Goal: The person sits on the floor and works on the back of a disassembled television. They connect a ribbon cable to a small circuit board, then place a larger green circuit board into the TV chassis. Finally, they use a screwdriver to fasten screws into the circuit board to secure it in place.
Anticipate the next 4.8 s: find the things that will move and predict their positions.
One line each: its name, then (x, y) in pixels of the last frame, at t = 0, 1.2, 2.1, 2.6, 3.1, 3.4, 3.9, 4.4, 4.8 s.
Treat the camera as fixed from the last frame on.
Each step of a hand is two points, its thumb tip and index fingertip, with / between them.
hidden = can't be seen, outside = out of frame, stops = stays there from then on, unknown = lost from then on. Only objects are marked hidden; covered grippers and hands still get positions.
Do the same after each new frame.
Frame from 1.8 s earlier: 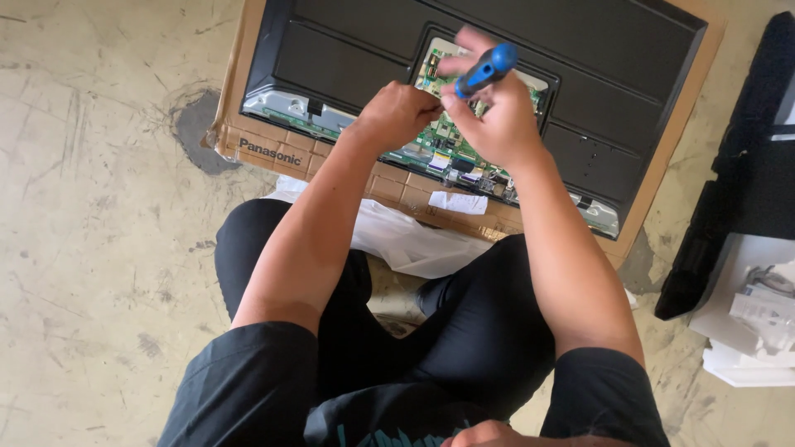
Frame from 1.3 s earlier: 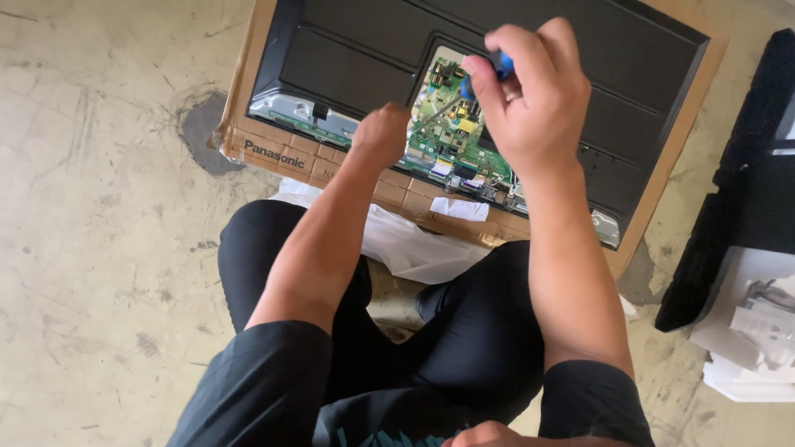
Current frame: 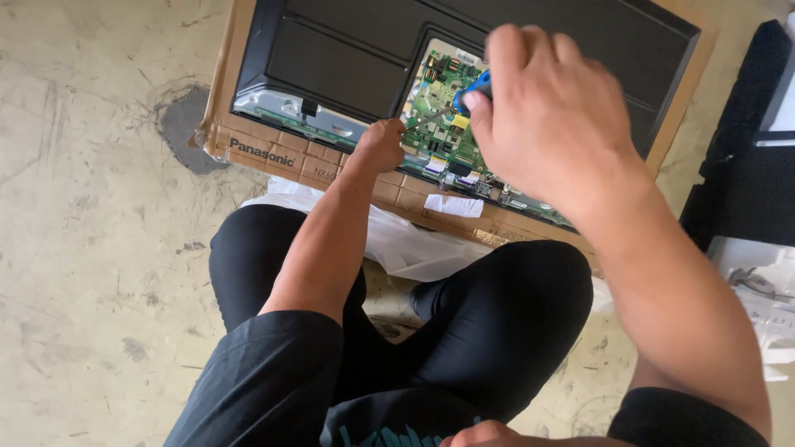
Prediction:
long screwdriver with blue and black handle: (465, 99) (453, 110) (483, 99) (589, 139) (689, 119) (597, 141) (582, 149) (590, 142) (625, 117)
left hand: (394, 151)/(402, 135) (393, 145)/(405, 131) (395, 142)/(405, 128) (398, 137)/(394, 124) (404, 138)/(399, 132) (447, 113)/(433, 109) (450, 102)/(440, 106) (465, 106)/(464, 104) (567, 133)/(586, 113)
right hand: (478, 86)/(512, 64) (472, 113)/(484, 87) (445, 93)/(517, 113) (623, 123)/(668, 121) (671, 123)/(689, 121) (594, 152)/(598, 150) (575, 158)/(587, 158) (579, 153)/(594, 155) (598, 127)/(602, 128)

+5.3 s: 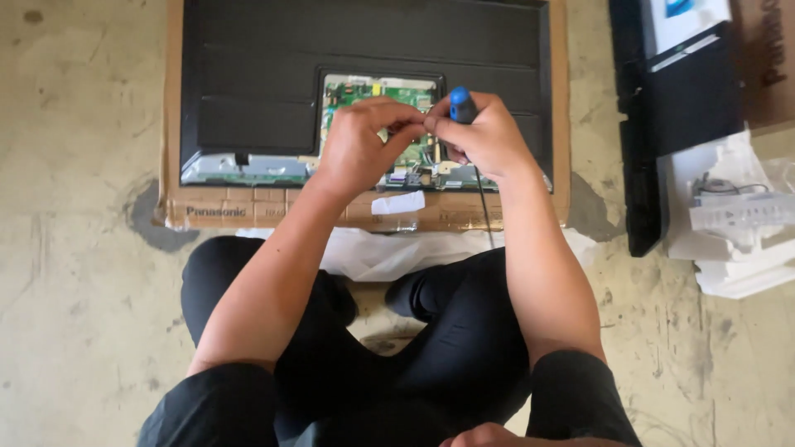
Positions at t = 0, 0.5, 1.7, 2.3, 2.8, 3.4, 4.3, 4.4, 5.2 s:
long screwdriver with blue and black handle: (465, 118) (606, 115) (558, 76) (582, 66) (583, 67) (602, 99) (507, 121) (506, 122) (498, 125)
small metal screw: hidden hidden (360, 65) (412, 109) (420, 116) (445, 140) (420, 174) stops
left hand: (416, 132)/(421, 120) (365, 102)/(367, 98) (348, 69)/(346, 66) (404, 115)/(404, 113) (417, 124)/(409, 104) (447, 204)/(446, 174) (443, 226)/(452, 214) stops
right hand: (435, 127)/(433, 125) (730, 67)/(715, 63) (664, 55)/(611, 59) (541, 73)/(539, 65) (538, 76)/(538, 68) (508, 119)/(507, 117) (457, 151)/(455, 149) stops

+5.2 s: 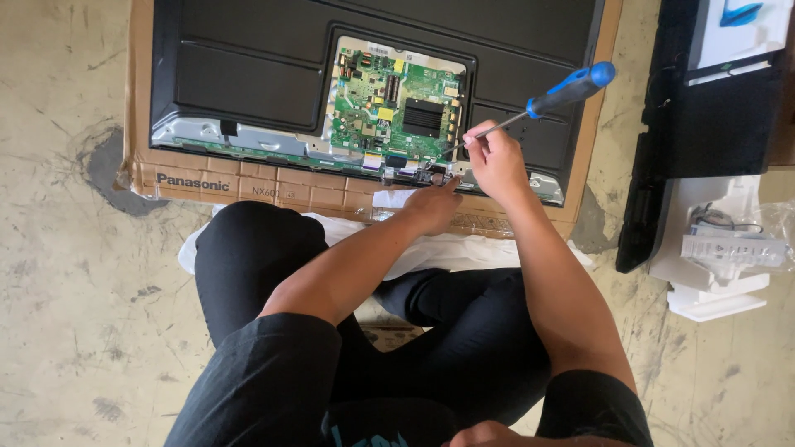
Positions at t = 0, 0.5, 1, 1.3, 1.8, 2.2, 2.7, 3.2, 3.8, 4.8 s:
long screwdriver with blue and black handle: (525, 114) (526, 114) (522, 117) (505, 123) (511, 122) (528, 116) (509, 127) (517, 119) stops
left hand: (443, 212)/(452, 202) (444, 212)/(452, 203) (444, 211)/(450, 205) (443, 213)/(450, 204) (442, 207)/(446, 201) (424, 167)/(423, 169) (456, 148)/(458, 152) (464, 152)/(470, 141) (464, 149)/(468, 139) (455, 144)/(467, 143)
right hand: (470, 140)/(470, 139) (470, 140)/(468, 138) (467, 142)/(466, 140) (461, 145)/(460, 144) (461, 147)/(459, 144) (465, 141)/(472, 142) (454, 143)/(468, 157) (488, 136)/(487, 130) (480, 130)/(488, 127) (503, 132)/(548, 75)

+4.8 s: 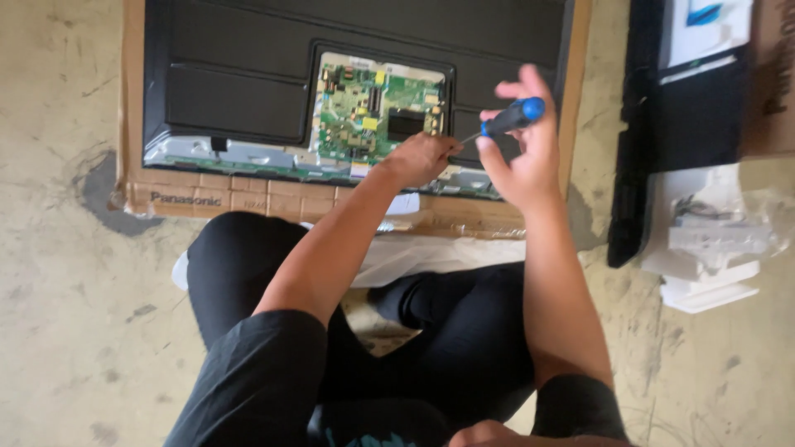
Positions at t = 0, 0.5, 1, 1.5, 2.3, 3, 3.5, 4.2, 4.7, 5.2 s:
long screwdriver with blue and black handle: (489, 128) (494, 143) (498, 141) (500, 143) (493, 132) (517, 137) (654, 368) (540, 328) stops
left hand: (442, 156)/(454, 154) (449, 165)/(449, 156) (428, 162)/(438, 148) (403, 175)/(414, 175) (397, 182)/(408, 184) (401, 183)/(414, 179) (404, 178)/(407, 163) (412, 189)/(406, 181) (409, 182)/(402, 174) (411, 180)/(406, 179)
right hand: (481, 142)/(515, 86) (493, 120)/(528, 99) (505, 114)/(525, 107) (520, 122)/(529, 132) (525, 128)/(535, 102) (538, 136)/(567, 119) (679, 398)/(679, 397) (480, 371)/(482, 365) (450, 232)/(451, 233) (416, 183)/(414, 180)

